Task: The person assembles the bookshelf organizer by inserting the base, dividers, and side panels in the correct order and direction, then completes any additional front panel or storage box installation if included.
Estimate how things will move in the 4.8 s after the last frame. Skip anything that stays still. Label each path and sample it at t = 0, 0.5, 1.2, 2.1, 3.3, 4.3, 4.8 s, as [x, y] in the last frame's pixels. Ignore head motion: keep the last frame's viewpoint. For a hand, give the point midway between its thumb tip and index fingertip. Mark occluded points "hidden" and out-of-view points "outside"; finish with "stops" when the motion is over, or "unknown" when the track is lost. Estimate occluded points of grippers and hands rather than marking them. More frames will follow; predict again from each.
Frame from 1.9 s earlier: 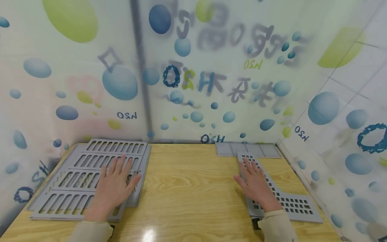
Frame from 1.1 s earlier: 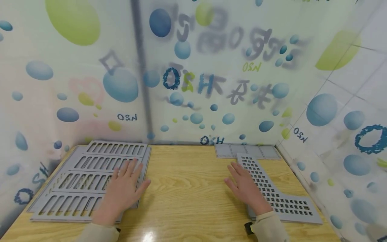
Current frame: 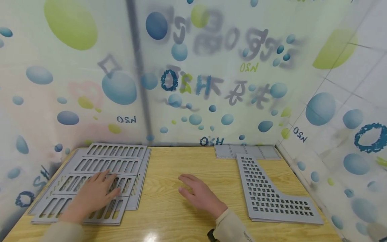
gray slotted base panel: [94, 177] [95, 176] [98, 176] [144, 177] [181, 187] [179, 197] [178, 201]
left hand: [115, 183] [112, 176] [115, 172] [158, 172] [178, 182] [166, 190] [166, 194]
right hand: [175, 183] [175, 183] [177, 184] [191, 176] [207, 177] [266, 188] [269, 190]

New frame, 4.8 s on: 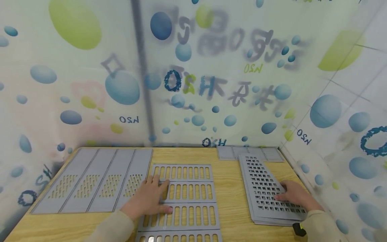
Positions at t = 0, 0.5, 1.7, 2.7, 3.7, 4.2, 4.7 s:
gray slotted base panel: [180, 202] [180, 203] [183, 206] [188, 208] stops
gray L-shaped lattice divider: [268, 189] [257, 170] [234, 151] [225, 149] [206, 148] [187, 148] [184, 148]
left hand: [168, 195] [168, 195] [160, 188] [165, 188] [159, 189] stops
right hand: [273, 192] [263, 172] [242, 157] [228, 155] [239, 164] [220, 164] [222, 165]

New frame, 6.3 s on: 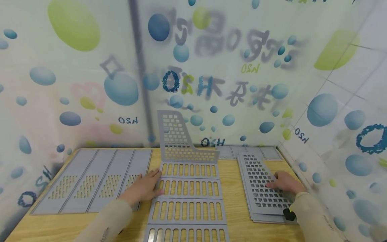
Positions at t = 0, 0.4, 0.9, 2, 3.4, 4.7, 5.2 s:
gray L-shaped lattice divider: [265, 187] [252, 163] [242, 159] [237, 161] [202, 160] [175, 156] [176, 153]
left hand: [159, 183] [156, 187] [156, 187] [156, 189] [156, 190] [156, 190] [155, 187]
right hand: [267, 182] [254, 158] [245, 159] [253, 173] [240, 174] [216, 173] [216, 168]

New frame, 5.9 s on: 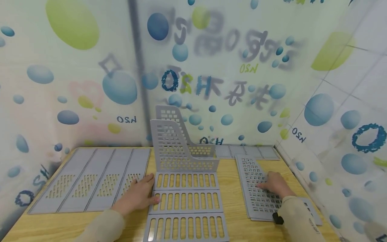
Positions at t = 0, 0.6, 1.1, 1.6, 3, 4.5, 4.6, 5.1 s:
gray L-shaped lattice divider: [262, 190] [245, 166] [242, 169] [237, 171] [206, 169] [173, 167] stops
right hand: [260, 180] [248, 158] [244, 170] [238, 175] [247, 184] [218, 185] [217, 185] [218, 181]

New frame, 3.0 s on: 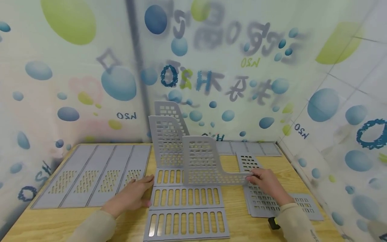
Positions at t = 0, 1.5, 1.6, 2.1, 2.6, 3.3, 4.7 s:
gray L-shaped lattice divider: [206, 166] [172, 164] [172, 165] [171, 163] [168, 143] stops
gray L-shaped lattice divider: [261, 192] [261, 192] [261, 192] [261, 192] [258, 186] [255, 180] [211, 178]
right hand: [247, 181] [218, 181] [217, 182] [218, 178] unknown

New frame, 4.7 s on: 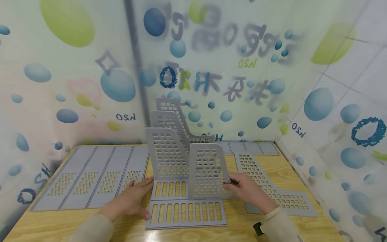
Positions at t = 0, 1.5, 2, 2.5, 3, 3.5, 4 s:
gray L-shaped lattice divider: [211, 177] [170, 177] stops
gray L-shaped lattice divider: [263, 186] [263, 186] [259, 186] [244, 180] [248, 186] [255, 193] [238, 195]
right hand: [222, 188] [240, 184] [257, 186] [250, 179] [253, 192] [258, 210] [244, 214]

